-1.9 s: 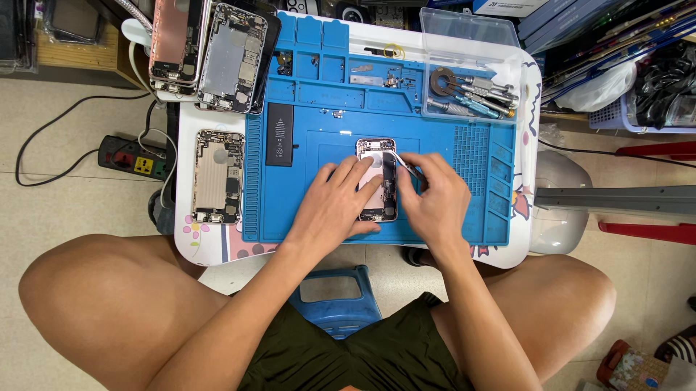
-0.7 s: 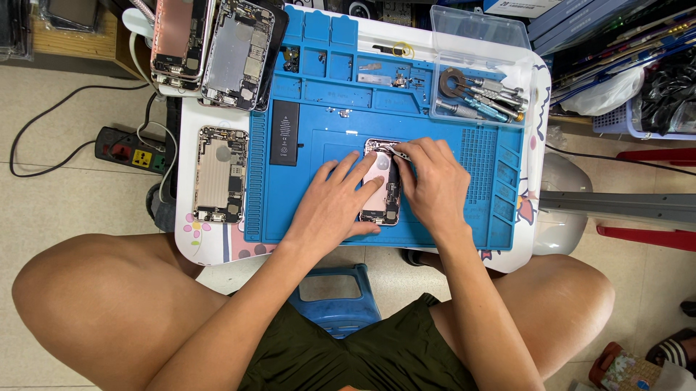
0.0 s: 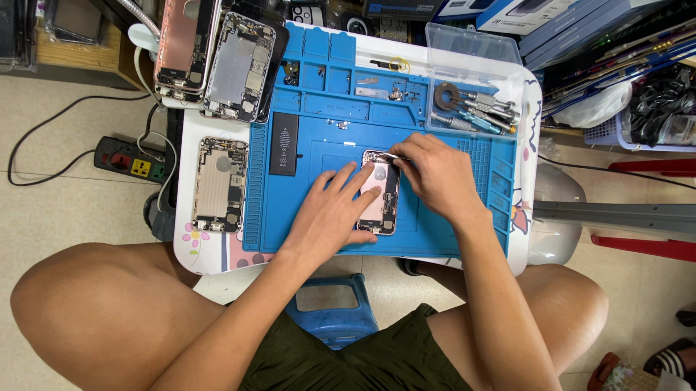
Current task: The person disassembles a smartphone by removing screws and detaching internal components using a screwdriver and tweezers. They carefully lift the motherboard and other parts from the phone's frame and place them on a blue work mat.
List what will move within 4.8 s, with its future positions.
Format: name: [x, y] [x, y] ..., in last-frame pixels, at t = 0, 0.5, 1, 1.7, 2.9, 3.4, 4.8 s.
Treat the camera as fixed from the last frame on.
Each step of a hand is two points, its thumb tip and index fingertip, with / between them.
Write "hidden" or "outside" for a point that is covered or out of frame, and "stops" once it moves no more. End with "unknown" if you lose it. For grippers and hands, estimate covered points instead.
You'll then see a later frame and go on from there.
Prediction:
blue-handled metal tweezers: [393, 157] [394, 156] [397, 154] [399, 155] [458, 202] [430, 221] [446, 212]
left hand: [376, 243]/[378, 194] [376, 244]/[378, 194] [377, 243]/[377, 195] [375, 243]/[374, 196] [373, 243]/[375, 196] [378, 241]/[390, 201] [367, 256]/[383, 195]
right hand: [400, 160]/[395, 156] [397, 157]/[394, 155] [396, 154]/[393, 155] [397, 156]/[395, 157] [466, 203]/[454, 195] [422, 218]/[422, 207] [431, 210]/[430, 206]

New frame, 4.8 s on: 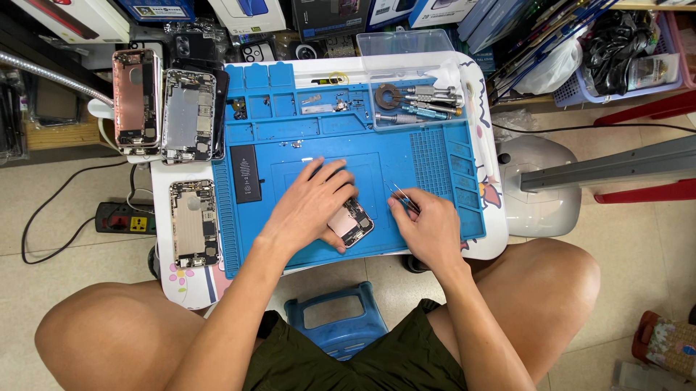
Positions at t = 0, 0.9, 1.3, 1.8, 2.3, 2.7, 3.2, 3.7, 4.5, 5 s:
opened rose-gold phone housing with black motherboard: [340, 210] [320, 224] [319, 223] [318, 224] [318, 223] [318, 222] [316, 224] [317, 224] [330, 229] [353, 213]
blue-handled metal tweezers: [408, 202] [355, 214] [353, 217] [349, 215] [351, 215] [352, 214] [353, 215] [354, 215] [367, 218] [414, 210]
left hand: [344, 260]/[347, 199] [328, 250]/[317, 205] [328, 253]/[312, 207] [327, 252]/[312, 207] [328, 251]/[310, 207] [331, 252]/[310, 208] [330, 252]/[311, 209] [332, 251]/[311, 207] [333, 252]/[329, 212] [368, 216]/[366, 206]
right hand: [393, 202]/[392, 199] [340, 213]/[337, 212] [338, 211]/[337, 211] [337, 212]/[336, 210] [339, 213]/[337, 213] [340, 214]/[338, 212] [338, 213]/[337, 212] [339, 212]/[337, 212] [355, 218]/[349, 214] [388, 206]/[387, 204]

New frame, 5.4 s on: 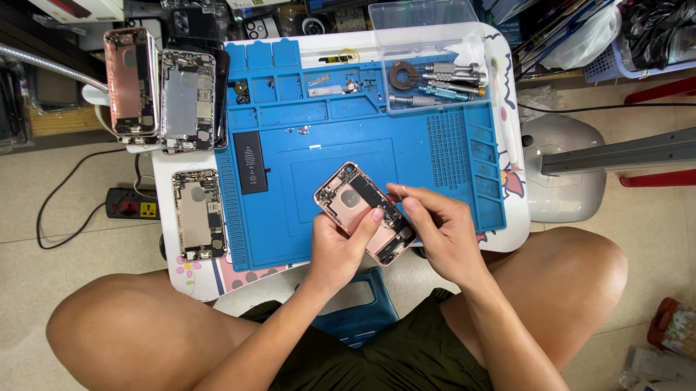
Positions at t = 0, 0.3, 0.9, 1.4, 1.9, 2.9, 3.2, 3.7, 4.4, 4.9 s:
opened rose-gold phone housing with black motherboard: [365, 214] [354, 219] stops
left hand: [385, 210]/[384, 206] [376, 218]/[375, 214] [369, 222]/[370, 209] [366, 223]/[366, 211] [367, 222]/[368, 211] [367, 222]/[369, 215] [370, 223]/[371, 217] [368, 223]/[370, 217] [366, 225]/[368, 220] [366, 226]/[370, 226]
right hand: [407, 199]/[387, 188] [393, 211]/[375, 197] [389, 217]/[377, 200] [390, 220]/[376, 202] [391, 219]/[377, 202] [388, 218]/[373, 199] [389, 217]/[374, 199] [390, 216]/[375, 198] [383, 216]/[371, 201] [393, 220]/[373, 207]

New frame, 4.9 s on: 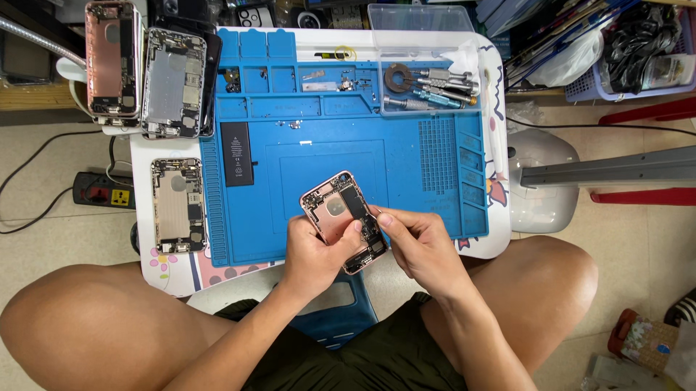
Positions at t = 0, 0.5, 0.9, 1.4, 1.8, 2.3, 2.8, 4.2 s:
opened rose-gold phone housing with black motherboard: [345, 222] [340, 220] [339, 220] [338, 219] [341, 219] [343, 218] [335, 215] [330, 219]
blue-handled metal tweezers: hidden hidden hidden hidden hidden hidden [409, 222] [395, 235]
left hand: [355, 225]/[359, 225] [353, 222]/[357, 222] [353, 222]/[355, 228] [356, 218]/[353, 233] [354, 222]/[354, 228] [357, 219]/[360, 223] [352, 209]/[352, 213] [359, 213]/[360, 206]
right hand: [382, 220]/[363, 207] [377, 219]/[365, 202] [378, 219]/[366, 202] [378, 219]/[365, 201] [376, 217]/[365, 200] [379, 217]/[364, 200] [393, 209]/[376, 198] [373, 220]/[366, 221]

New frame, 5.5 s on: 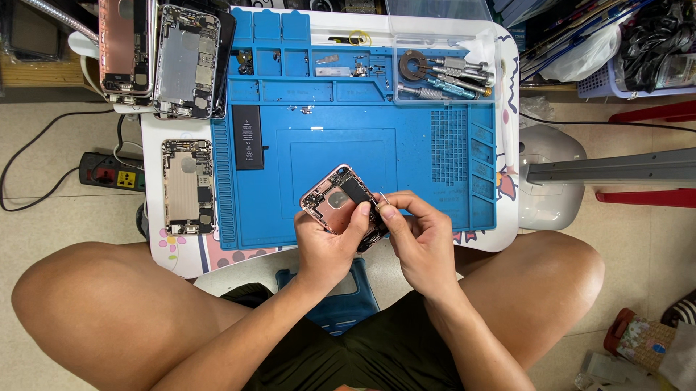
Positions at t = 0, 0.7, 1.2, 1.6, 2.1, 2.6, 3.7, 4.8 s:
opened rose-gold phone housing with black motherboard: [345, 209] [341, 206] [340, 206] [341, 206] [341, 206] [347, 219] [350, 221] [343, 224]
blue-handled metal tweezers: [401, 214] [399, 214] [397, 212] [398, 212] [402, 214] [399, 227] [403, 255] [394, 257]
left hand: [371, 203]/[372, 198] [368, 201]/[368, 194] [367, 201]/[366, 193] [370, 199]/[369, 191] [367, 201]/[367, 192] [372, 217]/[368, 215] [373, 220]/[362, 229] [367, 221]/[361, 228]
right hand: [384, 205]/[375, 211] [382, 205]/[373, 210] [382, 205]/[374, 210] [381, 205]/[373, 208] [383, 207]/[377, 213] [394, 223]/[382, 232] [393, 234]/[386, 252] [385, 236]/[378, 251]

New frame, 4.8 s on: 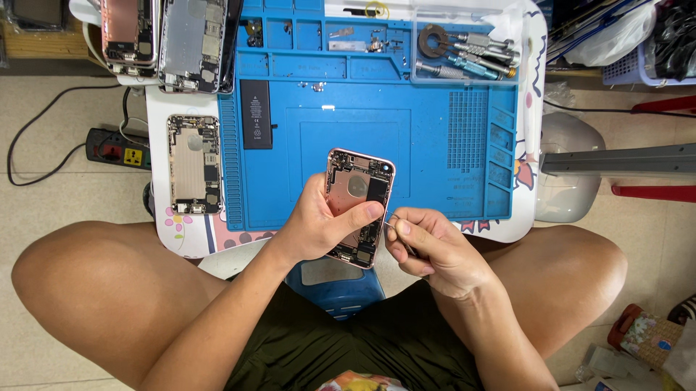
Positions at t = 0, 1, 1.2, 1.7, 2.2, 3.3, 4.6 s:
opened rose-gold phone housing with black motherboard: [357, 209] [352, 194] [353, 195] [362, 194] [368, 197] [359, 192] [364, 183]
blue-handled metal tweezers: [408, 244] hidden hidden hidden [411, 222] hidden [470, 154]
small SIM card tray: hidden hidden [388, 195] [392, 194] [390, 192] [504, 109] [503, 97]
left hand: [381, 206]/[375, 213] [378, 188]/[380, 191] [382, 188]/[380, 197] [386, 184]/[367, 204] [389, 185]/[371, 206] [387, 179]/[385, 173] [379, 191]/[375, 172]
right hand: [399, 222]/[391, 238] [403, 208]/[381, 190] [401, 209]/[381, 189] [397, 207]/[381, 187] [395, 200]/[385, 179] [517, 118]/[514, 111] [457, 147]/[460, 141]

